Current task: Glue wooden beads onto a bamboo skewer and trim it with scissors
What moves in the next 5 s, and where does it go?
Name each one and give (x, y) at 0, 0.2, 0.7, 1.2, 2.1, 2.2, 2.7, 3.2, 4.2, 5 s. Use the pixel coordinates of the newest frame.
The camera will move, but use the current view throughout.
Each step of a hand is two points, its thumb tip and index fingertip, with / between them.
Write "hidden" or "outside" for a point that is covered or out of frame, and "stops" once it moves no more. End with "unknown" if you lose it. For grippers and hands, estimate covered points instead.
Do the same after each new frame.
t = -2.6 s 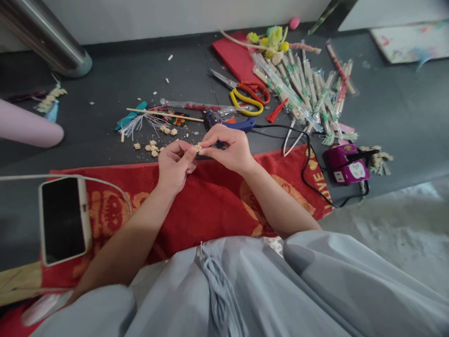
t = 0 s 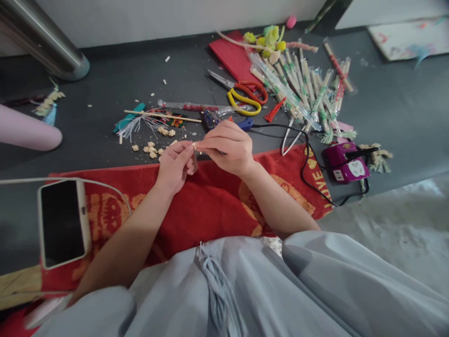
small gray craft blade: (218, 152) (219, 152) (217, 149) (215, 152) (215, 152) (217, 152) (217, 149) (220, 142) (221, 143) (216, 148)
left hand: (199, 146)/(195, 150) (200, 146)/(195, 153) (198, 145)/(195, 151) (199, 146)/(196, 148) (199, 145)/(194, 148) (199, 145)/(194, 147) (201, 146)/(194, 149) (203, 145)/(196, 150) (200, 146)/(192, 139) (201, 145)/(195, 142)
right hand: (202, 148)/(196, 148) (202, 147)/(198, 150) (199, 147)/(196, 142) (202, 148)/(198, 148) (203, 148)/(197, 146) (204, 146)/(197, 146) (204, 144)/(202, 148) (206, 138)/(207, 143) (205, 139)/(205, 141) (202, 143)/(199, 145)

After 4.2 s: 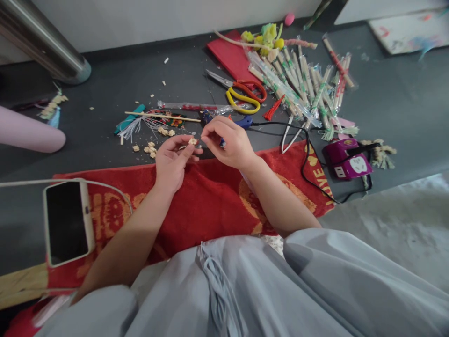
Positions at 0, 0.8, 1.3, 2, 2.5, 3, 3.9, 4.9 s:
small wooden bead piece: (193, 141) (194, 143) (194, 143) (179, 137) (179, 136) (181, 138) (189, 141) (192, 142)
left hand: (198, 145)/(191, 139) (200, 144)/(194, 141) (198, 145)/(194, 139) (181, 132)/(177, 135) (182, 133)/(178, 135) (181, 134)/(180, 136) (193, 141)/(188, 139) (196, 144)/(191, 140)
right hand: (203, 138)/(204, 141) (201, 142)/(198, 144) (204, 137)/(203, 141) (205, 130)/(208, 135) (203, 136)/(205, 138) (208, 134)/(200, 137) (207, 129)/(201, 133) (209, 128)/(209, 134)

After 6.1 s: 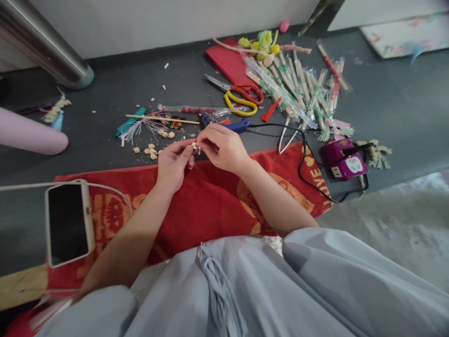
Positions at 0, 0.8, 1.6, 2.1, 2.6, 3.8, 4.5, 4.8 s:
small wooden bead piece: (195, 146) (186, 140) (187, 144) (190, 145) stops
small gray craft blade: (213, 147) hidden (206, 150) stops
left hand: (197, 146)/(196, 142) (185, 134)/(189, 143) (187, 136)/(191, 148) (190, 141)/(193, 151) (189, 142)/(192, 153) (190, 143)/(193, 152) (192, 144)/(191, 149) (190, 142)/(188, 148)
right hand: (201, 142)/(199, 147) (200, 137)/(205, 147) (194, 147)/(188, 145) (197, 148)/(192, 147) (194, 148)/(194, 147) (194, 148)/(192, 151) (196, 150)/(188, 145) (194, 149)/(189, 145)

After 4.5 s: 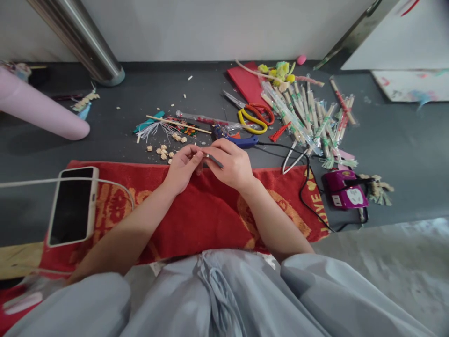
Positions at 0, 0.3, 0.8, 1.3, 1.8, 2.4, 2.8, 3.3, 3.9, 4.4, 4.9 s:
small wooden bead piece: (203, 154) (202, 153) (202, 154) (205, 154) (200, 160) (194, 162) (194, 165) stops
small gray craft blade: (214, 160) (214, 159) (214, 159) (215, 159) (211, 163) (203, 165) (202, 167) (207, 167) (210, 168) stops
left hand: (205, 152)/(201, 155) (203, 149)/(199, 153) (204, 153)/(199, 153) (208, 153)/(201, 155) (205, 165)/(198, 161) (191, 168)/(195, 163) (189, 169)/(191, 163) (188, 169)/(189, 163) (188, 169)/(190, 166) (187, 170)/(188, 171) (187, 169)/(188, 167)
right hand: (206, 157)/(200, 151) (205, 156)/(201, 151) (204, 156)/(202, 153) (207, 155)/(205, 155) (204, 161)/(202, 159) (195, 166)/(197, 164) (196, 167)/(194, 163) (199, 164)/(190, 162) (197, 167)/(191, 166) (195, 167)/(190, 169) (194, 170)/(190, 166)

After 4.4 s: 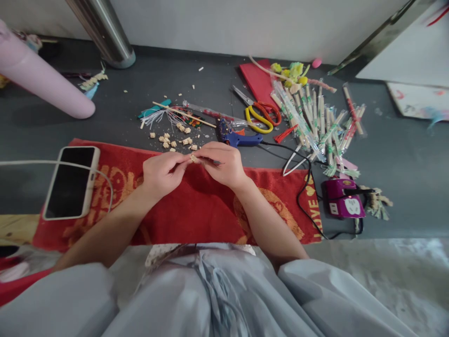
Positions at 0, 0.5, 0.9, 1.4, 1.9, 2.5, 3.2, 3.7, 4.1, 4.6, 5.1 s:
left hand: (187, 160)/(189, 161) (188, 158)/(189, 157) (189, 159)/(190, 158) (190, 158)/(190, 158) (190, 165)/(197, 155) (189, 162)/(193, 159) (188, 164)/(195, 154) (191, 163)/(195, 152) (192, 159)/(192, 150) (191, 159)/(192, 152) (189, 159)/(188, 152)
right hand: (196, 157)/(191, 159) (194, 159)/(190, 155) (194, 160)/(190, 156) (194, 160)/(191, 156) (195, 160)/(197, 159) (192, 164)/(198, 163) (195, 161)/(195, 158) (196, 159)/(195, 156) (198, 158)/(190, 154) (197, 157)/(193, 156) (210, 151)/(198, 154)

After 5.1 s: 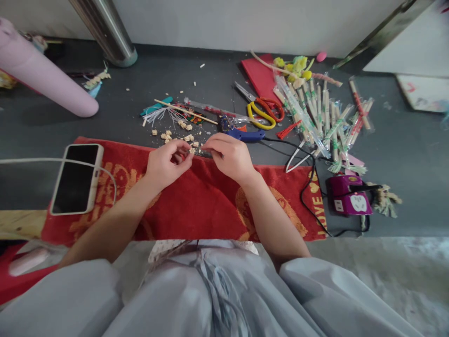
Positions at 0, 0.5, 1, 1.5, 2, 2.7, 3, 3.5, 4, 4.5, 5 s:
small wooden bead piece: (192, 151) (194, 152) (197, 154) (175, 138) (157, 137) hidden hidden hidden hidden hidden hidden
small gray craft blade: (208, 153) (209, 152) (210, 156) (211, 155) (214, 154) (227, 145) (226, 146) (230, 140) hidden hidden hidden
left hand: (191, 156)/(189, 149) (192, 157)/(190, 152) (194, 158)/(194, 152) (175, 142)/(174, 135) (158, 141)/(158, 134) (176, 150)/(178, 146) (177, 149)/(180, 145) (187, 145)/(189, 143) (195, 111)/(196, 113) (200, 115)/(199, 119) (193, 108)/(193, 102)
right hand: (212, 148)/(199, 151) (205, 149)/(205, 154) (201, 155)/(197, 158) (203, 152)/(203, 155) (207, 150)/(206, 153) (218, 137)/(221, 147) (217, 138)/(221, 148) (224, 131)/(225, 142) (232, 126)/(230, 136) (249, 120)/(245, 127) (253, 136)/(247, 130)

